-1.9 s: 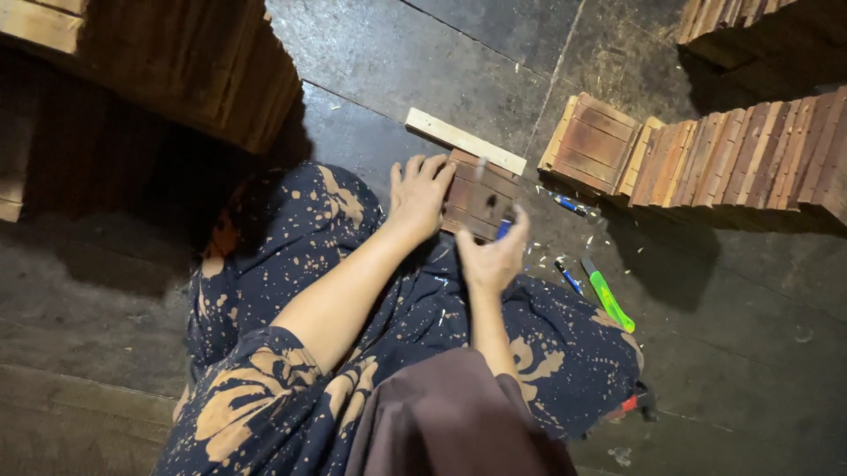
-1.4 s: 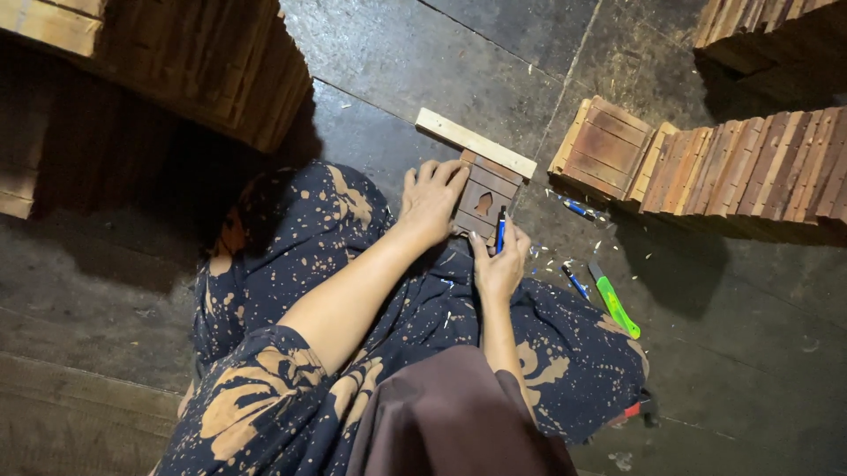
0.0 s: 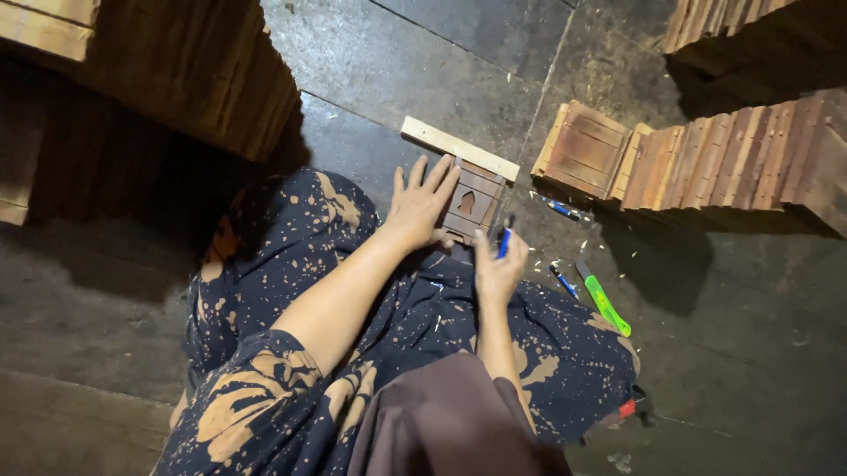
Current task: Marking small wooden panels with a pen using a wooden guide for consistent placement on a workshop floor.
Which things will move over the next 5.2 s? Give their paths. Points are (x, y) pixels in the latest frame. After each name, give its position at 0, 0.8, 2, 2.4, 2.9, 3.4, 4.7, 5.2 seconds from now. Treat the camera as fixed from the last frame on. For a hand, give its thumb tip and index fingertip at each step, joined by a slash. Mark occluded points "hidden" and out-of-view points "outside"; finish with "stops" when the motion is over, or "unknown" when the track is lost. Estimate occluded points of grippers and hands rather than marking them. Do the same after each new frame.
blue pen: (506, 241) (513, 220) (515, 218) (508, 217) (481, 271) (431, 253) hidden hidden
left hand: (448, 247)/(455, 170) (450, 232)/(457, 186) (451, 230)/(460, 184) (449, 228)/(459, 182) (460, 224)/(460, 182) (464, 147)/(469, 129) (471, 141)/(497, 94) (472, 149)/(501, 92)
right hand: (472, 235)/(503, 226) (509, 209)/(515, 202) (507, 205)/(512, 197) (496, 204)/(499, 197) (468, 256)/(467, 249) (433, 223)/(430, 221) (442, 216)/(438, 214) (433, 224)/(444, 209)

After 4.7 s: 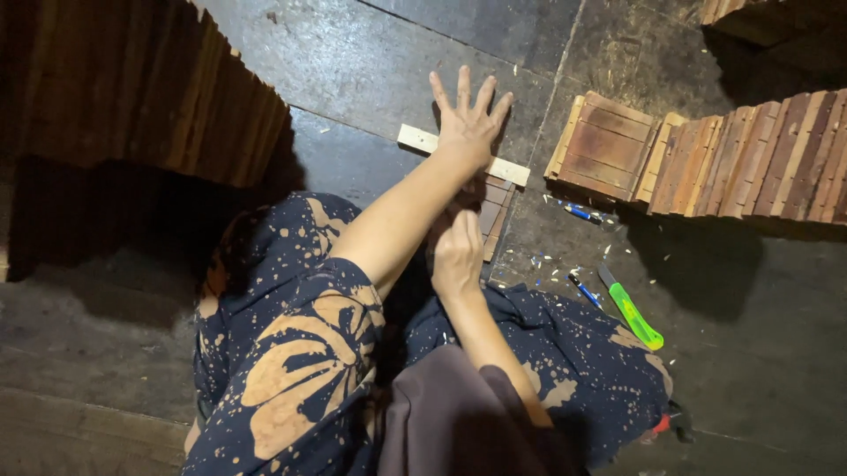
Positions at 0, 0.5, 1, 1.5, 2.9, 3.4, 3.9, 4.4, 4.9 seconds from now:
blue pen: hidden hidden (501, 277) (527, 211) (530, 153) (537, 205) (512, 238) (493, 237) (499, 236)
left hand: (481, 147)/(506, 93) (483, 154)/(510, 92) (460, 158)/(493, 102) (451, 202)/(465, 183) (452, 201)/(466, 183) (450, 205)/(464, 186) (452, 225)/(463, 187) stops
right hand: (452, 232)/(448, 230) (445, 238)/(456, 222) (485, 266)/(484, 249) (508, 198)/(520, 191) (508, 172)/(507, 159) (514, 195)/(516, 192) (497, 225)/(505, 221) (484, 223)/(479, 218) (486, 225)/(481, 222)

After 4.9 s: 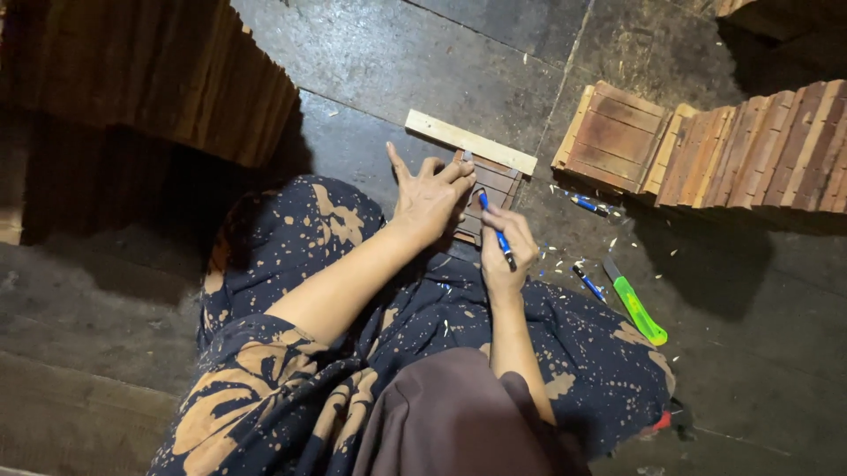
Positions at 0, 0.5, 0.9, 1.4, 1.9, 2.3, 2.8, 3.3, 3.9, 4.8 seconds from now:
blue pen: (499, 233) (500, 230) (504, 232) (511, 215) (486, 243) (475, 227) (477, 218) (483, 214) (492, 197) (505, 174)
right hand: (487, 220)/(481, 217) (489, 215)/(486, 212) (485, 221)/(485, 219) (489, 218)/(488, 209) (479, 232)/(473, 221) (472, 221)/(469, 210) (469, 217)/(469, 209) (464, 216)/(461, 223) (465, 220)/(464, 220) (489, 187)/(487, 189)

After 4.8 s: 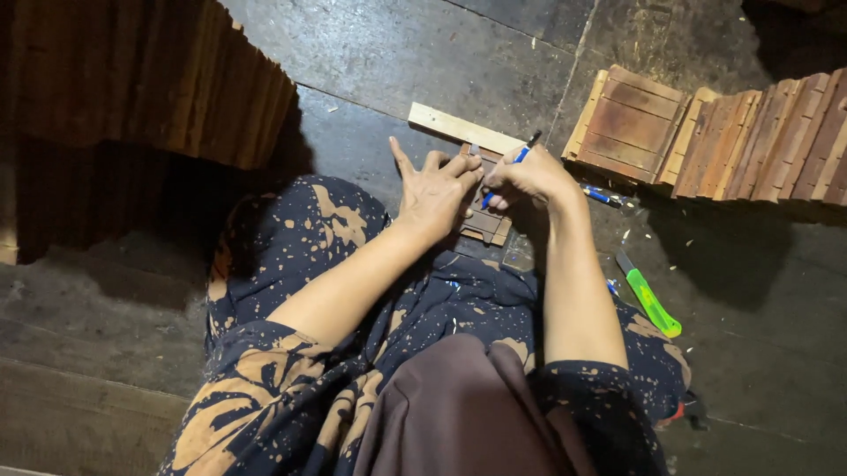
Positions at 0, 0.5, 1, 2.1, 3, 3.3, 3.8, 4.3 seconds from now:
blue pen: (511, 168) (526, 201) (481, 276) (479, 278) (524, 246) (527, 243) (537, 235) (541, 238)
dark template with arch cutout: (487, 198) (485, 196) (484, 196) (487, 195) (537, 226) (543, 228) (548, 224) (551, 227)
reddish grooved wooden panel: (486, 197) (486, 197) (486, 197) (486, 197) (483, 189) (487, 190) (442, 211) outside
left hand: (465, 213)/(475, 175) (464, 214)/(477, 173) (463, 212)/(472, 176) (466, 211)/(474, 176) (455, 178)/(463, 150) (509, 227)/(485, 161) (438, 280)/(454, 182) (36, 225)/outside
right hand: (494, 183)/(493, 184) (504, 207)/(500, 201) (471, 258)/(466, 253) (476, 259)/(470, 249) (519, 254)/(537, 239) (526, 249)/(538, 243) (535, 243)/(548, 235) (539, 244)/(550, 233)

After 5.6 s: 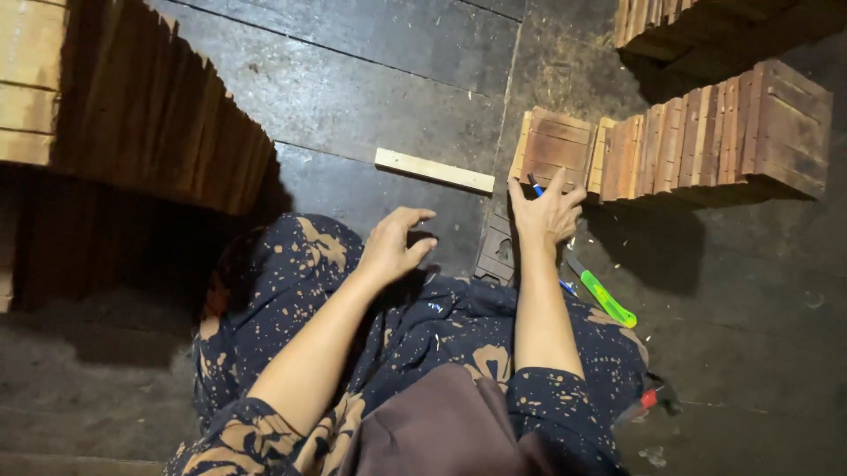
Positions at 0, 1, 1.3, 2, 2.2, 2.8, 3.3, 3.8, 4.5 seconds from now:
blue pen: (539, 189) (527, 255) (501, 270) (452, 260) (458, 259) (514, 252) (470, 234) (469, 252) (463, 250)
dark template with arch cutout: (500, 247) (500, 247) (500, 247) (500, 247) (500, 247) (500, 252) (454, 231) (441, 224) (441, 222)
brown grooved wooden panel: (556, 151) (550, 185) (497, 213) (437, 226) (437, 224) (435, 225) (437, 221) stops
left hand: (430, 248)/(430, 217) (432, 232)/(429, 204) (444, 231)/(443, 211) (412, 251)/(409, 211) (417, 270)/(427, 208) (423, 272)/(428, 215) (420, 220)/(418, 198) (417, 236)/(418, 201) (418, 246)/(419, 204)
right hand: (508, 182)/(562, 172) (585, 216)/(547, 196) (503, 253)/(498, 240) (442, 269)/(458, 243) (442, 266)/(464, 242) (474, 258)/(519, 246) (432, 251)/(479, 220) (437, 259)/(468, 239) (436, 257)/(464, 234)

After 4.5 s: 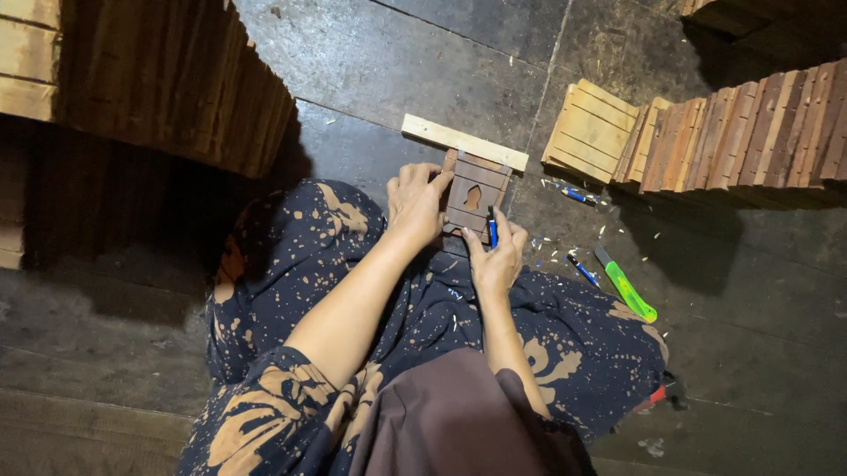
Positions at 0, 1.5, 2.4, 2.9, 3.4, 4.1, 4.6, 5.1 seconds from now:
blue pen: (492, 229) (511, 267) (488, 279) (467, 267) (448, 277) (423, 291) (438, 283) (455, 275)
left hand: (445, 221)/(450, 176) (468, 229)/(470, 180) (466, 225)/(469, 177) (465, 169)/(468, 165) (469, 176)/(478, 105) (467, 164)/(486, 90) (468, 141)/(483, 93) (469, 146)/(485, 97)
right hand: (463, 233)/(494, 211) (497, 255)/(500, 254) (474, 270)/(472, 265) (457, 253)/(454, 242) (450, 208)/(455, 189) (427, 280)/(426, 271) (438, 202)/(451, 171) (442, 266)/(439, 250)

